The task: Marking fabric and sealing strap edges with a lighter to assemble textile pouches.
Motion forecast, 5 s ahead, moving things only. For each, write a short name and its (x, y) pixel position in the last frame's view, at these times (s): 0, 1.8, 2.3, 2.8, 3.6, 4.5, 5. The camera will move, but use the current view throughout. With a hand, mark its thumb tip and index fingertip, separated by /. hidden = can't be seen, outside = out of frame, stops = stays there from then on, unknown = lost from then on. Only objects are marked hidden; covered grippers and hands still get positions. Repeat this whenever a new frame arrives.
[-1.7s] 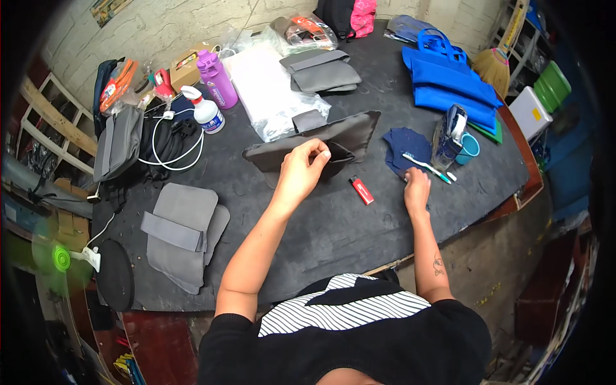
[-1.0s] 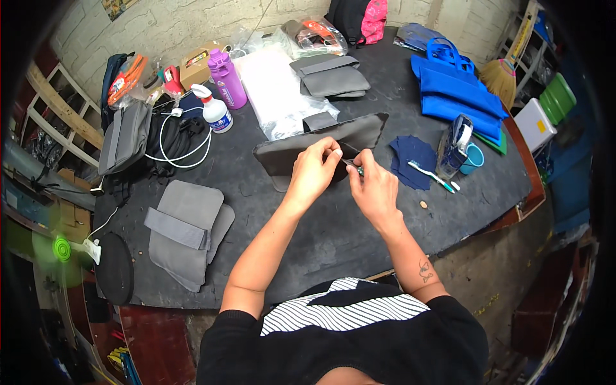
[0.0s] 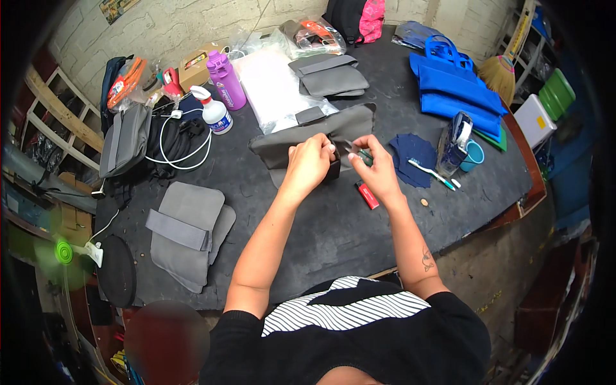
red lighter: (368, 195) (368, 195) (368, 195) (365, 191) (349, 153) (341, 158) (343, 157)
small teal thread snips: (364, 156) (358, 158) (365, 156) (406, 184) stops
left hand: (330, 146)/(328, 148) (337, 139)/(334, 144) (354, 216)/(343, 204) (304, 128)/(325, 118) (328, 159)/(329, 130) (324, 156)/(328, 132) (324, 161)/(327, 133)
right hand: (352, 155)/(359, 143) (352, 157)/(358, 154) (345, 158)/(349, 148) (367, 188)/(377, 178) (336, 151)/(348, 145) (329, 160)/(342, 153) (329, 157)/(342, 152)

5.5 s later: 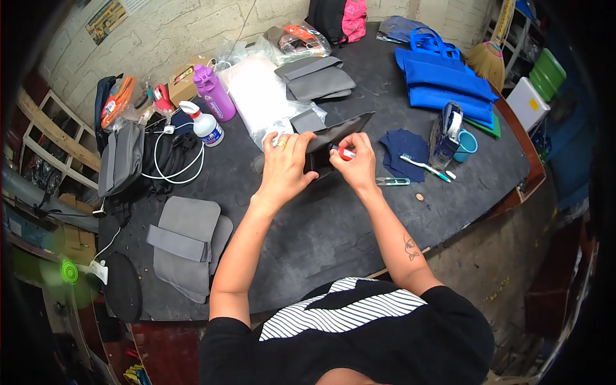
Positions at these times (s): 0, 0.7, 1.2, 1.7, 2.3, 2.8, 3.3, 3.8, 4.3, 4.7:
gray fabric pouch panel with strap and dark pocket: (320, 146) (319, 136) (311, 154) (312, 174) (311, 176) (310, 175) (317, 173) stops
red lighter: (345, 153) (384, 131) (367, 127) (358, 173) (347, 169) (348, 168) (361, 170) (356, 191) (361, 189) (392, 182)
left hand: (314, 174)/(312, 137) (277, 170)/(269, 154) (265, 164)/(282, 160) (278, 176)/(286, 169) (279, 180)/(284, 173) (278, 180)/(283, 172) (269, 162)/(277, 151) (267, 156)/(283, 147) (262, 159)/(270, 151) (278, 171)/(272, 146)
right hand: (333, 152)/(345, 148) (361, 127)/(363, 125) (345, 130)/(355, 135) (346, 173)/(357, 167) (344, 173)/(352, 164) (344, 173)/(350, 164) (350, 169)/(364, 165) (350, 192)/(360, 187) (352, 192)/(363, 185) (385, 178)/(391, 176)

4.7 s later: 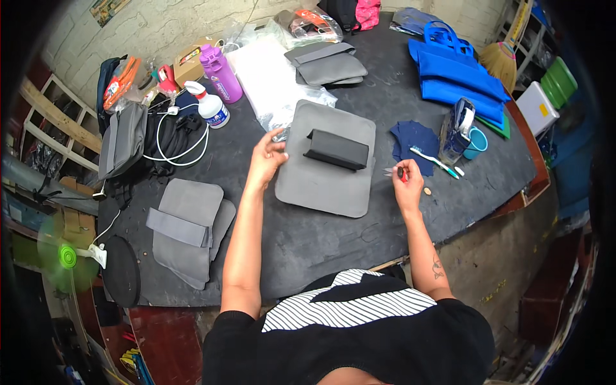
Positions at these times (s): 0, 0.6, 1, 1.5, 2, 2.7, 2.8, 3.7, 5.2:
gray fabric pouch panel with strap and dark pocket: (327, 157) (301, 137) (312, 132) (307, 153) (324, 172) (315, 170) (315, 170) (316, 171) (326, 152)
red lighter: (402, 174) (386, 163) (382, 179) stops
small teal thread snips: (390, 172) (390, 172) (390, 172) (390, 172) (390, 172) (389, 174) (390, 171) (409, 166) hidden
left hand: (285, 156)/(280, 130) (279, 130)/(294, 97) (277, 122)/(296, 96) (259, 146)/(239, 109) (289, 170)/(289, 167) (310, 202)/(309, 200) (314, 204)/(312, 202) (176, 318)/(166, 322) (258, 171)/(257, 167)
right hand: (393, 170)/(400, 168) (375, 162)/(386, 159) (362, 151)/(377, 127) (349, 128)/(351, 121) (362, 148)/(364, 145) (389, 178)/(388, 168) (394, 185)/(394, 174) (411, 171)/(415, 165) (342, 180)/(341, 161)

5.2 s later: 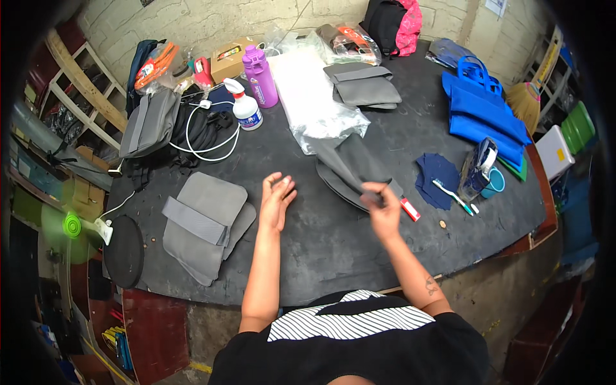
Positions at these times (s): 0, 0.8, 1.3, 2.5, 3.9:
gray fabric pouch panel with strap and dark pocket: (352, 171) (317, 190) (324, 190) (329, 192) (296, 186)
small teal thread snips: hidden (401, 161) (378, 159) (374, 160) hidden
left hand: (285, 179)/(284, 175) (285, 209)/(283, 192) (297, 209)/(297, 193) (300, 211)/(300, 197) (258, 210)/(247, 195)
right hand: (367, 201)/(368, 183) (378, 159)/(381, 152) (364, 158)/(372, 149) (362, 168)/(367, 159) (397, 147)/(400, 143)

